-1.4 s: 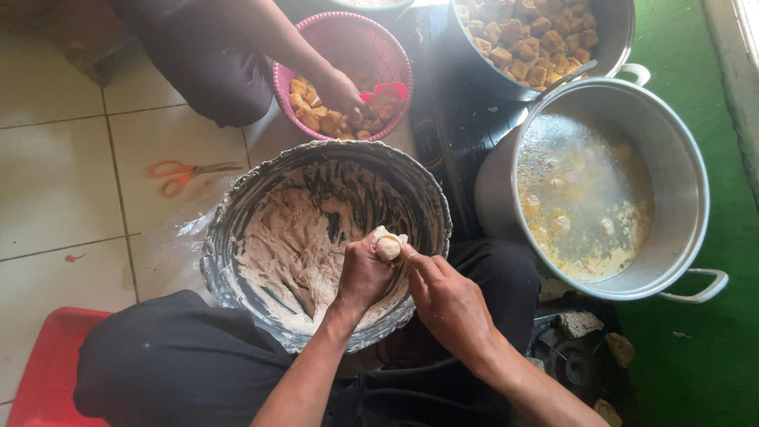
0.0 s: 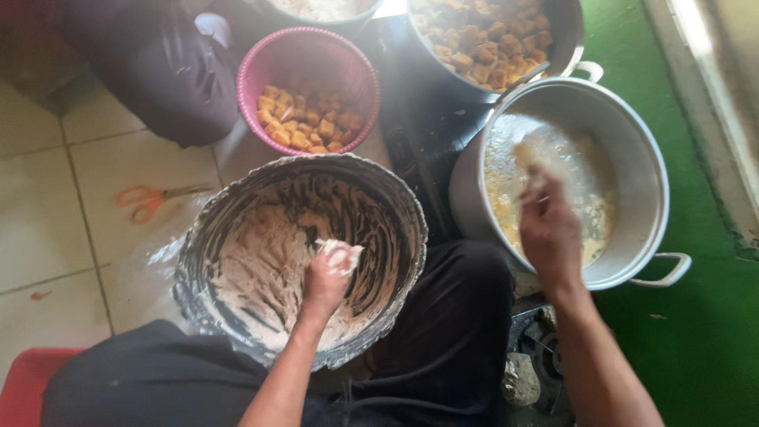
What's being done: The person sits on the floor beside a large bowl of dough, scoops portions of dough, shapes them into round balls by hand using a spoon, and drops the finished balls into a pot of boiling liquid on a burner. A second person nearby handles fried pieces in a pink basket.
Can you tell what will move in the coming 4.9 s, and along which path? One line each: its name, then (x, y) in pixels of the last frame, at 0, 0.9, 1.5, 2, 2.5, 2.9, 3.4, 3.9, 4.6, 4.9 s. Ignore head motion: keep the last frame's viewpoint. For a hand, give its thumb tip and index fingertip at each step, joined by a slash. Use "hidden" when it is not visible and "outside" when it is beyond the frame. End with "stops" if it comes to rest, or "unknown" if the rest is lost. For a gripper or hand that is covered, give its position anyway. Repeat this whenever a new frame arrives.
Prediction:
small pale yellow spoon: (525, 155) (483, 198) (575, 178) (582, 145) (366, 248) (399, 251) (572, 186) (598, 180) (374, 259) (378, 272)
pale dough ball: (338, 257) (477, 191) hidden hidden hidden hidden hidden hidden hidden hidden
pale dough ball: hidden hidden hidden hidden (356, 257) (391, 246) (569, 181) hidden hidden hidden
left hand: (349, 252)/(348, 250) (324, 250)/(318, 249) (335, 300)/(334, 294) (339, 256)/(338, 247) (375, 257)/(365, 248) (355, 251)/(349, 248) (321, 315)/(323, 308) (354, 316)/(348, 312) (382, 267)/(372, 259) (390, 268)/(380, 267)
right hand: (532, 194)/(533, 174) (507, 221)/(497, 202) (574, 198)/(580, 175) (576, 176)/(589, 158) (388, 278)/(380, 249) (425, 270)/(410, 253) (570, 196)/(580, 182) (593, 198)/(601, 181) (393, 284)/(388, 258) (393, 292)/(384, 268)

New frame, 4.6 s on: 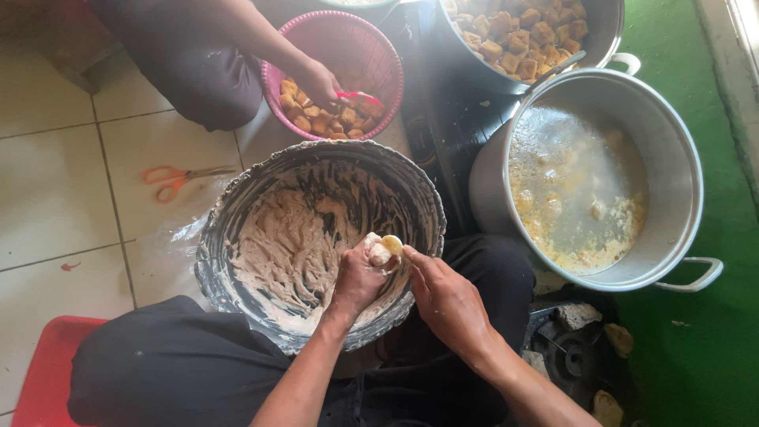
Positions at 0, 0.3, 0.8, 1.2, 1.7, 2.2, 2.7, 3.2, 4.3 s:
small pale yellow spoon: (393, 247) (396, 260) (561, 155) (494, 185) (388, 233) (427, 232) (575, 130) (594, 108) (486, 192)
pale dough ball: (378, 254) (391, 256) (557, 147) hidden hidden hidden hidden hidden hidden
pale dough ball: hidden hidden hidden hidden (373, 243) (421, 225) (570, 125) hidden hidden
pale dough ball: hidden hidden hidden hidden hidden hidden hidden (354, 240) (481, 183)
left hand: (399, 256)/(390, 247) (407, 257)/(397, 256) (338, 263)/(330, 252) (347, 248)/(347, 238) (394, 241)/(384, 239) (359, 206)/(356, 207) (356, 262)/(347, 255) (366, 238)/(363, 233) (375, 244)/(371, 242)
right hand: (411, 272)/(407, 246) (410, 281)/(402, 257) (567, 172)/(564, 159) (574, 156)/(583, 137) (408, 260)/(403, 231) (455, 247)/(438, 232) (579, 143)/(588, 129) (587, 135)/(596, 108) (511, 211)/(497, 198)

